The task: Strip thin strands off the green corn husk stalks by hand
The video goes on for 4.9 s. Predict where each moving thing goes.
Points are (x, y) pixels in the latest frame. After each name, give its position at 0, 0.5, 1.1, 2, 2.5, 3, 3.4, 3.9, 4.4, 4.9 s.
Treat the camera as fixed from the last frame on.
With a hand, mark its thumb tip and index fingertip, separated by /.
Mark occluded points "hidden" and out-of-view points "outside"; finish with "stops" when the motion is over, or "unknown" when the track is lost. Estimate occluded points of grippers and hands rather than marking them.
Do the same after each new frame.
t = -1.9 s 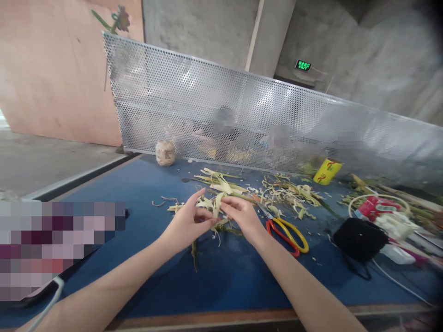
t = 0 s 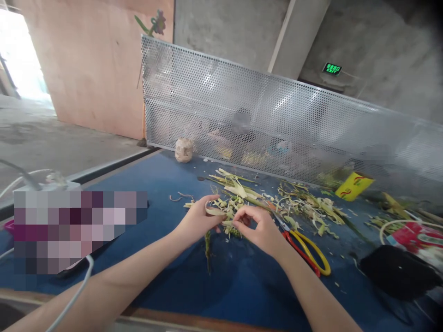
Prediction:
pale green corn husk strip: (226, 219) (226, 218) (223, 213) (224, 214) (222, 205) (228, 205) (222, 205) (223, 199) (227, 215) (229, 211)
left hand: (228, 216)/(222, 198) (228, 219)/(222, 198) (228, 214)/(221, 203) (230, 214)/(228, 213) (222, 202)/(219, 194) (232, 211)/(222, 194) (226, 200)/(214, 185) (220, 193)/(210, 179) (236, 220)/(225, 189) (237, 217)/(227, 190)
right hand: (236, 223)/(236, 226) (236, 225)/(232, 226) (234, 223)/(225, 218) (231, 230)/(229, 228) (229, 230)/(229, 232) (234, 223)/(233, 225) (230, 227)/(228, 231) (241, 215)/(242, 228) (236, 216)/(234, 219) (244, 212)/(236, 217)

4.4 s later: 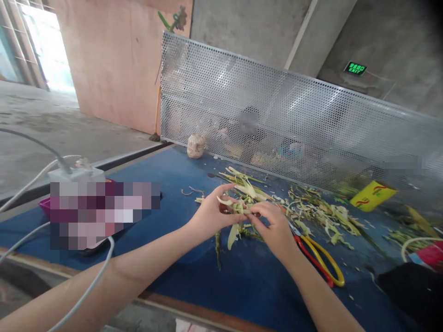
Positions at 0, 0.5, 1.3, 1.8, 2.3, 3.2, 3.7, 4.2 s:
pale green corn husk strip: (239, 212) (242, 208) (249, 219) (239, 217) (241, 218) (241, 214) (245, 217) (247, 220)
left hand: (249, 217)/(238, 187) (251, 215)/(240, 187) (252, 216)/(250, 202) (247, 210)/(240, 185) (250, 211)/(242, 187) (247, 225)/(231, 190) (246, 213)/(233, 188) (239, 193)/(230, 174)
right hand: (248, 214)/(246, 217) (257, 211)/(248, 216) (258, 203)/(246, 209) (243, 217)/(235, 215) (243, 218)/(243, 225) (243, 215)/(243, 218) (252, 206)/(248, 215) (249, 209)/(245, 220)

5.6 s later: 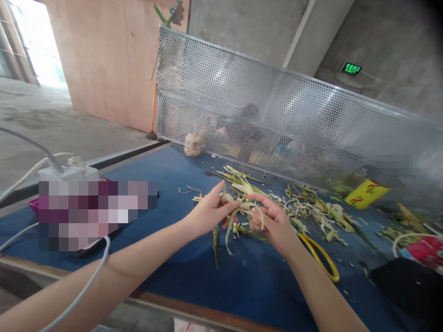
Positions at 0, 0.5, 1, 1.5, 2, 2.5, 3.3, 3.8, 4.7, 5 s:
pale green corn husk strip: (240, 206) (240, 215) (242, 221) (236, 215) (239, 219) (245, 213) (246, 219) (242, 215) (245, 214) (247, 213)
left hand: (241, 204)/(227, 180) (243, 211)/(234, 189) (247, 223)/(242, 198) (239, 203)/(231, 183) (246, 208)/(231, 178) (246, 218)/(226, 178) (248, 233)/(231, 196) (245, 222)/(229, 182) (250, 216)/(240, 189) (251, 214)/(240, 188)
right hand: (252, 212)/(246, 199) (253, 206)/(244, 204) (263, 201)/(261, 187) (279, 205)/(232, 210) (240, 214)/(235, 218) (244, 213)/(241, 210) (248, 207)/(244, 214) (244, 211)/(241, 222) (250, 205)/(238, 205) (252, 204)/(239, 209)

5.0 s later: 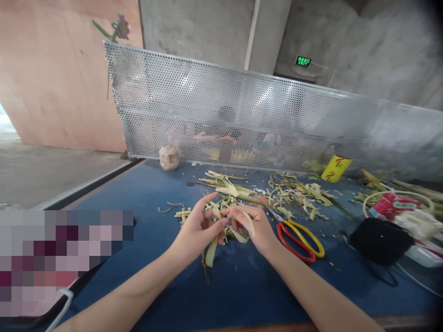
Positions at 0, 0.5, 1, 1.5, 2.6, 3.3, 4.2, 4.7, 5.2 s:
pale green corn husk strip: (228, 219) (223, 221) (219, 218) (224, 223) (224, 224) (224, 225) (221, 218) (220, 222) (219, 223)
left hand: (231, 219)/(219, 195) (227, 217)/(211, 191) (219, 209)/(207, 191) (227, 218)/(201, 185) (229, 232)/(210, 197) (227, 222)/(200, 192) (228, 218)/(209, 187) (226, 216)/(214, 198) (224, 217)/(216, 201)
right hand: (230, 209)/(220, 217) (223, 221)/(226, 227) (225, 220)/(225, 227) (220, 224)/(215, 220) (225, 214)/(226, 220) (225, 222)/(223, 206) (226, 219)/(223, 203) (229, 229)/(224, 222) (223, 243)/(213, 238)

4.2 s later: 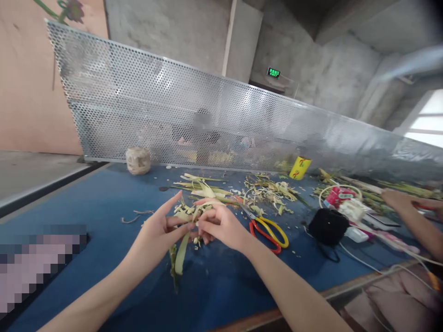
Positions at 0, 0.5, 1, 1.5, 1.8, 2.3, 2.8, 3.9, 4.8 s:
pale green corn husk strip: (192, 224) (191, 228) (190, 230) (195, 228) (197, 215) (197, 218) (197, 222) (188, 225) (196, 222)
left hand: (198, 224)/(180, 193) (196, 222)/(186, 204) (195, 223)/(188, 207) (194, 221)/(185, 202) (195, 221)/(185, 199) (195, 222)/(187, 199) (196, 227)/(187, 201) (188, 225)/(182, 204) (195, 229)/(191, 204)
right hand: (197, 225)/(195, 209) (201, 235)/(195, 228) (193, 250)/(182, 247) (197, 229)/(196, 231) (198, 218)/(202, 221) (199, 223)/(200, 224) (199, 223)/(204, 227) (186, 248)/(183, 250) (205, 220)/(199, 222)

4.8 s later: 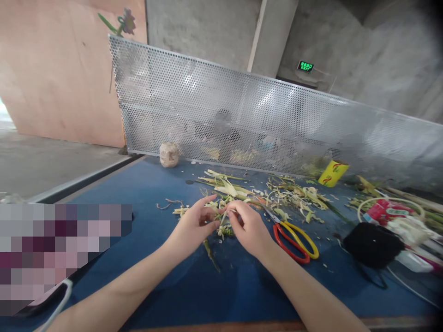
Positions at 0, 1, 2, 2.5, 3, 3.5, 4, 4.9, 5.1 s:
pale green corn husk strip: (223, 215) (219, 211) (213, 223) (215, 219) (220, 213) (225, 213) (219, 211) (225, 220) (224, 222)
left hand: (223, 221)/(217, 197) (216, 215)/(211, 192) (215, 222)/(213, 193) (226, 220)/(214, 194) (222, 207)/(215, 194) (230, 222)/(215, 195) (226, 216)/(216, 195) stops
right hand: (231, 214)/(225, 215) (227, 217)/(225, 216) (223, 229)/(215, 231) (228, 223)/(216, 220) (231, 220)/(218, 208) (232, 212)/(224, 212) (225, 219)/(217, 206) (230, 214)/(222, 224) (228, 216)/(220, 216)

